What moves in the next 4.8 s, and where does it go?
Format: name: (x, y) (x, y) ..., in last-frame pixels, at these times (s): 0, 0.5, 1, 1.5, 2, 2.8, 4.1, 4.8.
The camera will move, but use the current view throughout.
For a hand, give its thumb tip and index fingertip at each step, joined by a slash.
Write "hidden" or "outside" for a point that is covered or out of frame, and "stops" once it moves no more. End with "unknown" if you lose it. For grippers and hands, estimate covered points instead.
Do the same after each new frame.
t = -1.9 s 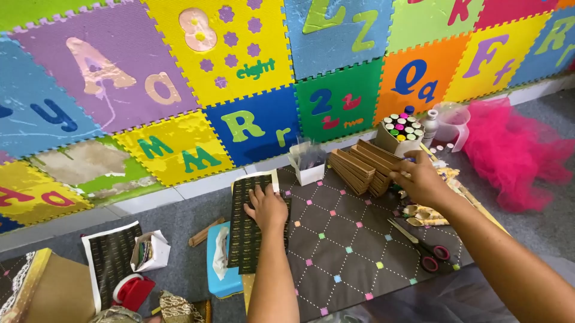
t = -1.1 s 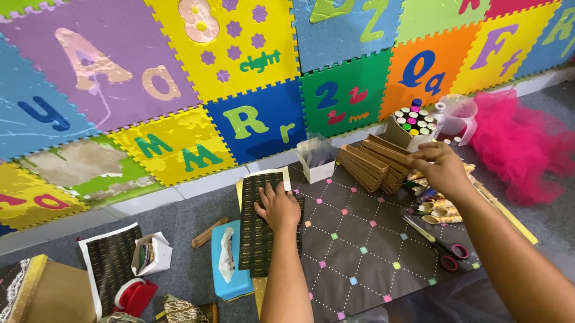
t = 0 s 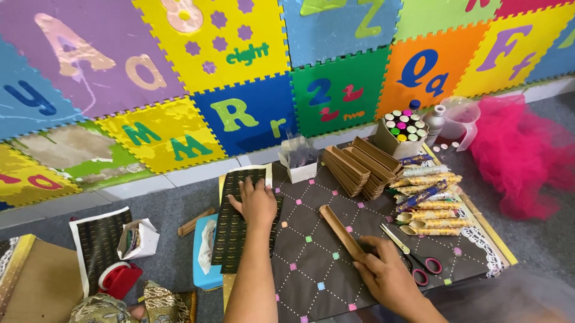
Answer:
narrow brown cardboard tray: (342, 233) (342, 237) (344, 238) (346, 239) (345, 242) (343, 249) (353, 258) (355, 254)
left hand: (266, 189)/(263, 181) (309, 202)/(310, 196) (313, 228)/(327, 213) (319, 231)/(323, 224) (318, 230)/(325, 224) (314, 228)/(327, 222) (327, 230)/(341, 227) (330, 232)/(346, 222)
right hand: (357, 263)/(360, 258) (352, 266)/(355, 243) (370, 260)/(368, 240) (374, 256)/(372, 236) (367, 260)/(367, 245) (360, 275)/(367, 274) (356, 292)/(352, 260) (358, 288)/(360, 252)

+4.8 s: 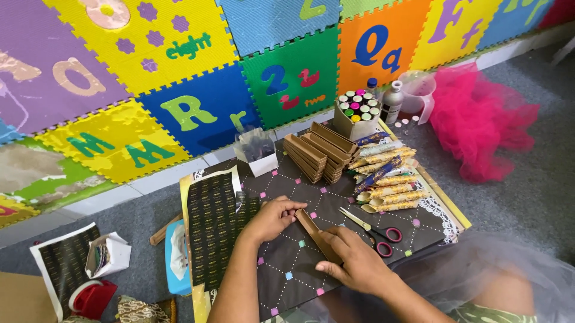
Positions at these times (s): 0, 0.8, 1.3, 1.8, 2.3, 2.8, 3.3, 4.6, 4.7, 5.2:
dark blue patterned cone: (378, 174) (371, 182) (373, 185) (315, 228) (312, 226) (315, 228) (321, 230) (315, 229) stops
left hand: (293, 217)/(308, 205) (297, 226)/(306, 215) stops
right hand: (318, 267)/(320, 233) (391, 171)/(377, 171) (383, 195)/(378, 180) (332, 244)/(325, 231) (330, 239)/(321, 228) (329, 241)/(323, 225) (337, 251)/(337, 233) (331, 242)/(333, 236) (331, 243)/(333, 237) (330, 245)/(326, 234)

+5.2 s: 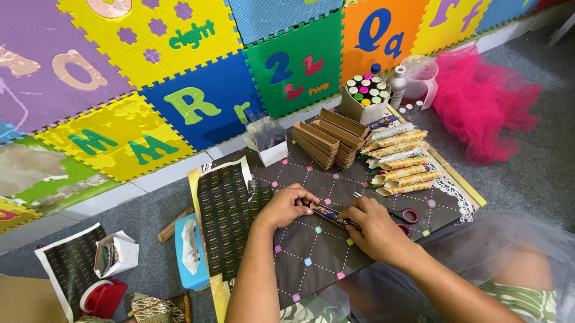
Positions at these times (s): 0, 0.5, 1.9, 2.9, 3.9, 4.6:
right hand: (350, 229)/(344, 219) (349, 227)/(349, 218) (346, 226)/(346, 218) (348, 218)/(349, 215) (358, 226)/(357, 218) (354, 222)/(359, 218)

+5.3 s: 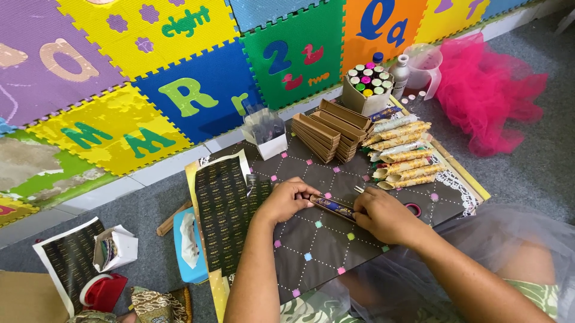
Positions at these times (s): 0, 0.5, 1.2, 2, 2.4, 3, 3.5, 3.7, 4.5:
left hand: (312, 206)/(318, 193) (312, 206)/(318, 193) (312, 205)/(318, 193) (312, 206)/(317, 193) (312, 206)/(317, 193) (310, 204)/(317, 193) (307, 203)/(317, 194) (309, 206)/(317, 196) (306, 222)/(304, 214)
right hand: (355, 218)/(358, 213) (353, 219)/(353, 210) (351, 214)/(351, 209) (347, 216)/(347, 210) (345, 217)/(344, 212) (348, 234)/(346, 215) (348, 226)/(348, 209) (350, 224)/(350, 206) (358, 219)/(361, 201)

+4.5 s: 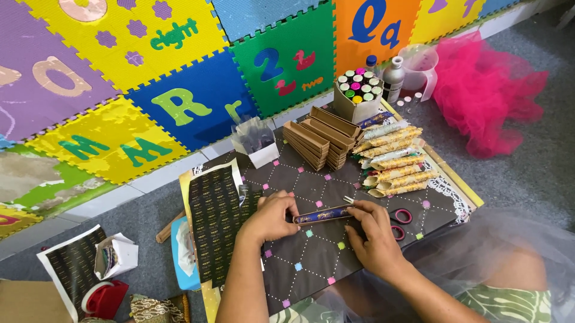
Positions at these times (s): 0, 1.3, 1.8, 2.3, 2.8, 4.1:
narrow brown cardboard tray: (323, 216) (320, 223) stops
black and pink scissors: (386, 215) (386, 215) (386, 215) (375, 214) (383, 214) (400, 210)
narrow strip of black and gold labels: (249, 206) (249, 206) (249, 206) (249, 206) (251, 221) (296, 197)
left hand: (297, 230)/(295, 221) (299, 203)/(312, 190) (300, 201)/(313, 191) (280, 188)/(287, 170) (244, 207)/(226, 204) (284, 207)/(278, 192)
right hand: (348, 227)/(350, 208) (326, 262)/(328, 226) (349, 244)/(347, 216) (385, 215)/(380, 210) (394, 226)/(392, 216) (404, 216)/(396, 198)

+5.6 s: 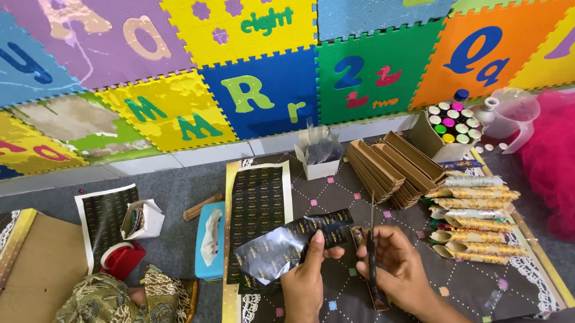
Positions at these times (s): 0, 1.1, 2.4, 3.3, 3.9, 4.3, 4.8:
black and pink scissors: (371, 242) (377, 269) (377, 271) (375, 267) (376, 266) (370, 263) (388, 231)
narrow strip of black and gold labels: (293, 245) (318, 254) (318, 258) (318, 261) (317, 261) (306, 257) (263, 262)
small black and gold label piece: hidden hidden hidden hidden (375, 233) (342, 220) hidden
left hand: (320, 236)/(332, 244) (345, 250)/(335, 229) (346, 254)/(349, 252) (348, 258)/(352, 259) (349, 255)/(349, 255) (342, 251)/(340, 247) (284, 232)/(289, 219)
right hand: (359, 268)/(366, 238) (370, 289)/(367, 253) (368, 284)/(367, 256) (367, 282)/(365, 261) (369, 282)/(365, 259) (364, 279)/(361, 259) (377, 258)/(384, 243)

